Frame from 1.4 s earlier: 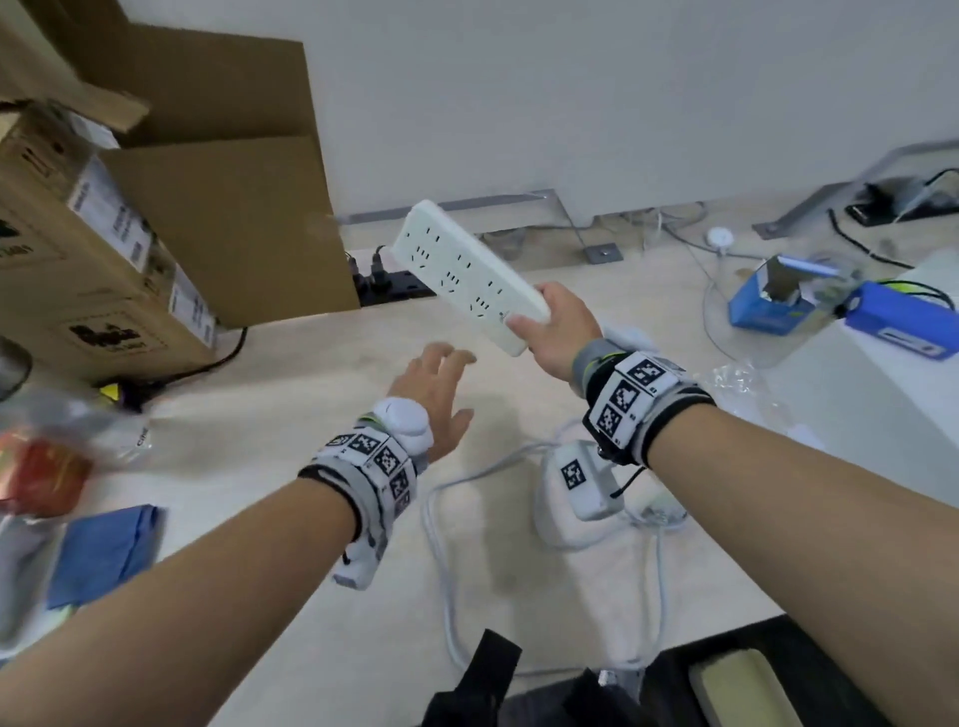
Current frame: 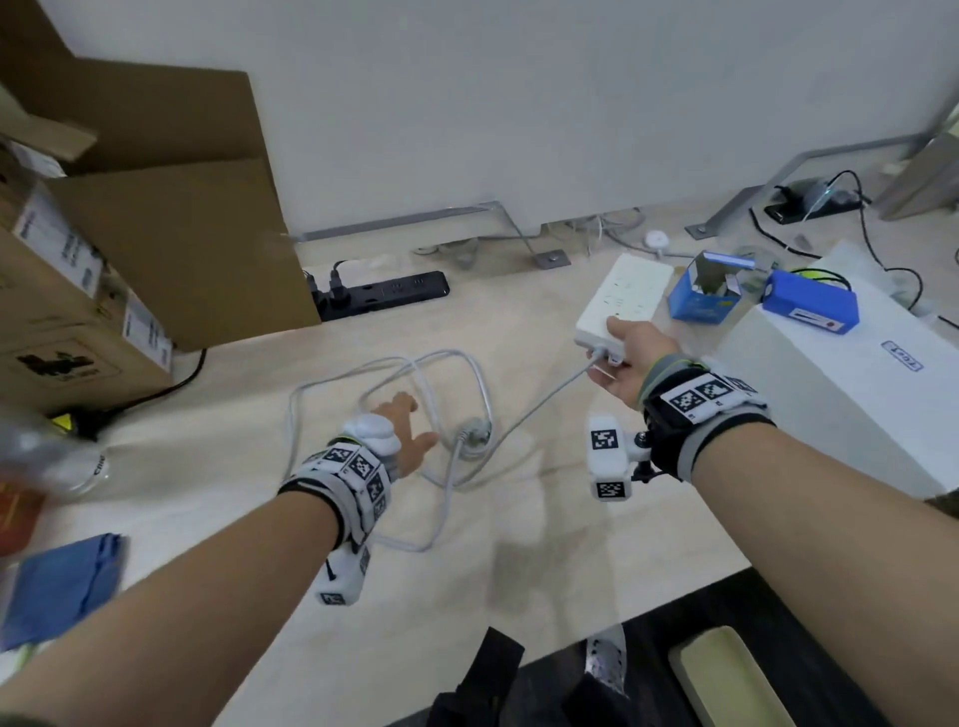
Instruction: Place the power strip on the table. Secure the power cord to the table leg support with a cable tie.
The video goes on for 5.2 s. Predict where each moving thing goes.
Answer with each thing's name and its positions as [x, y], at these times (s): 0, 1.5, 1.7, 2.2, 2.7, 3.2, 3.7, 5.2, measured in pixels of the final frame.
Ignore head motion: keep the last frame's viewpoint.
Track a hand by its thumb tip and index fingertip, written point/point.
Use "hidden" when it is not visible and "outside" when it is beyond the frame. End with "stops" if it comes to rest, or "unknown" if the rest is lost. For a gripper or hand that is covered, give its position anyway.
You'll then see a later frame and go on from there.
white power strip: [623, 304] [576, 413] [575, 415] [567, 372] [610, 445] [620, 460] [634, 463] [649, 438]
grey power cord with plug: [427, 397] [387, 380] [373, 387] [351, 351] [416, 385] [416, 391] stops
left hand: [436, 433]/[410, 406] [494, 471]/[484, 464] [466, 465]/[451, 444] [349, 362]/[352, 369] [412, 380]/[407, 383] [380, 402]/[387, 364] [368, 414]/[353, 387] [564, 381]/[557, 368]
right hand: [602, 325]/[601, 331] [558, 469]/[542, 404] [577, 484]/[528, 412] [553, 402]/[584, 363] [568, 440]/[620, 414] [584, 429]/[630, 408] [597, 423]/[636, 418] [673, 311]/[672, 310]

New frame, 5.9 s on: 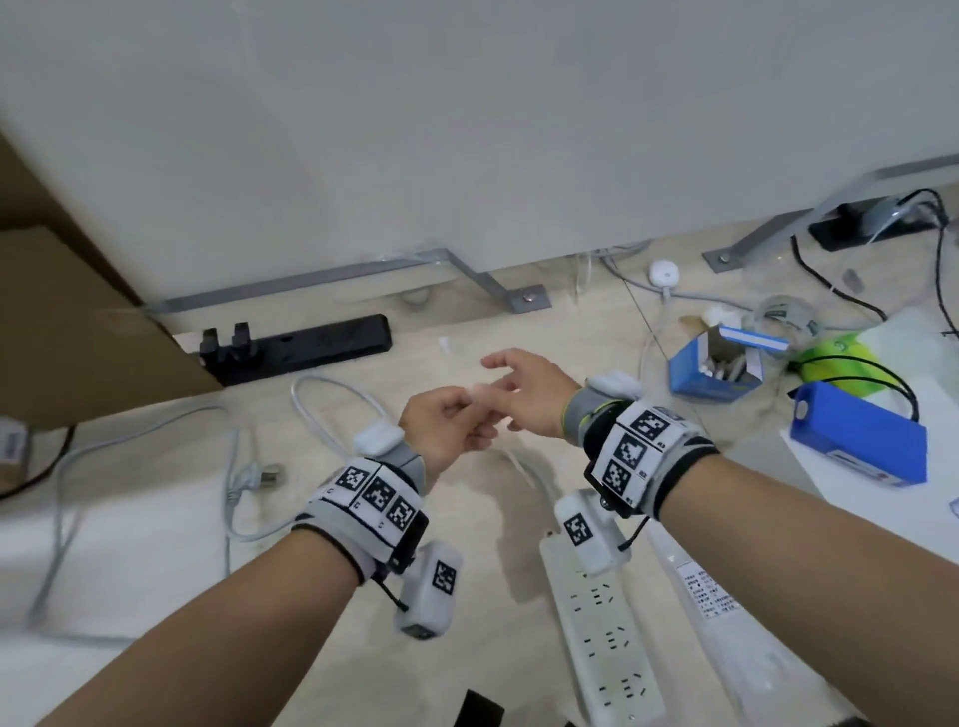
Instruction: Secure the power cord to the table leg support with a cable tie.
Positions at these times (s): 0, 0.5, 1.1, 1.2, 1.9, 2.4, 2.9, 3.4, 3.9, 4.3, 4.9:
grey power cord with plug: [300, 412] [334, 398] [382, 329] [399, 346] [487, 341] [487, 341] [487, 341] [487, 341] [491, 343] [489, 331] [581, 448]
white cable tie: [462, 369] [438, 430] [585, 365] [611, 359] [522, 292] [540, 280] [528, 284] [516, 288] [508, 303] [517, 296] [513, 293]
left hand: [485, 404]/[491, 413] [405, 460]/[387, 435] [301, 373]/[319, 374] [307, 391]/[315, 376] [451, 356]/[425, 318] [462, 304]/[446, 291] [459, 303]/[450, 299] [474, 317]/[469, 327] [481, 321]/[480, 328] [501, 320]/[499, 334] [494, 327]/[498, 319]
right hand: [471, 386]/[480, 365] [468, 451]/[477, 441] [594, 410]/[614, 395] [613, 409]/[638, 396] [564, 331]/[549, 316] [556, 283]/[547, 277] [531, 275]/[522, 280] [515, 293]/[513, 306] [500, 330]/[500, 340] [500, 318]/[498, 321] [502, 305]/[500, 311]

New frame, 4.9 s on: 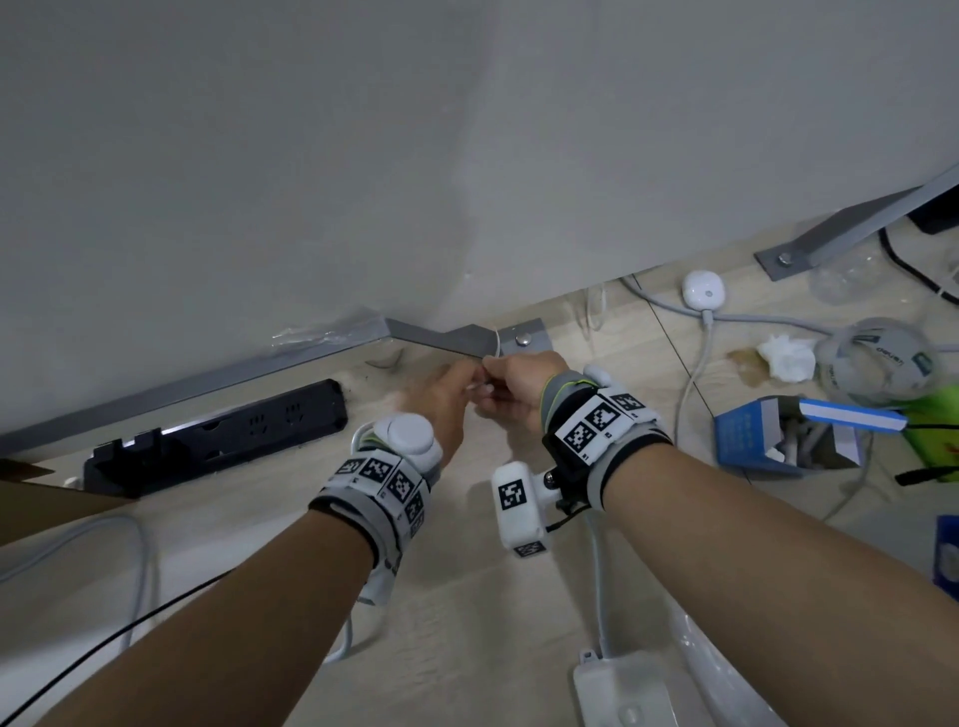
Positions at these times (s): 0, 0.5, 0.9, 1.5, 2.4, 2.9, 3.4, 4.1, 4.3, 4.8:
grey power cord with plug: [599, 577] [366, 423] [364, 407] [373, 410] [365, 415] stops
white cable tie: [498, 348] [506, 347] [507, 350] [515, 331] [499, 345] [499, 346] [501, 344] [498, 345] stops
left hand: [475, 396]/[480, 383] [462, 390]/[479, 366] [481, 391]/[504, 370] [502, 378]/[499, 379] [493, 385]/[488, 386] [488, 384]/[487, 387] [488, 381]/[486, 390] [483, 376]/[483, 387] stops
right hand: [483, 367]/[480, 375] [481, 385]/[485, 383] [503, 384]/[498, 383] [509, 333]/[502, 342] [494, 363]/[494, 369] [487, 363]/[495, 363] [489, 361]/[492, 362] [484, 365]/[485, 370] [484, 369]/[487, 373] [490, 375]/[504, 389]

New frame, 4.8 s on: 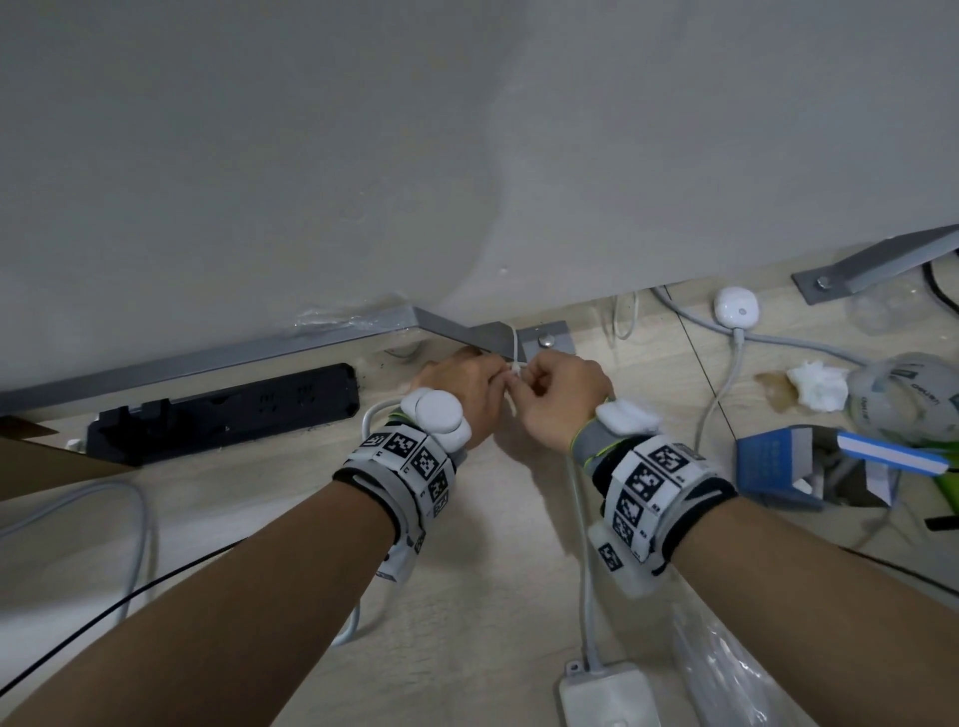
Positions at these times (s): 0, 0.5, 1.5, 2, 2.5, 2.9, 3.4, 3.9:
grey power cord with plug: [375, 409] [379, 407] [373, 395] [385, 385] stops
left hand: [505, 374]/[498, 386] [512, 368]/[497, 394] [498, 383]/[504, 366] [511, 374]/[524, 386] [507, 356]/[524, 386] [452, 457]/[450, 450] [333, 627]/[311, 604] [152, 719]/[142, 691]
right hand: [511, 376]/[524, 392] [530, 397]/[537, 403] [517, 366]/[514, 377] [522, 379]/[519, 395] [519, 400]/[520, 421] [523, 559]/[554, 533] [574, 724]/[616, 655] [425, 724]/[454, 665]

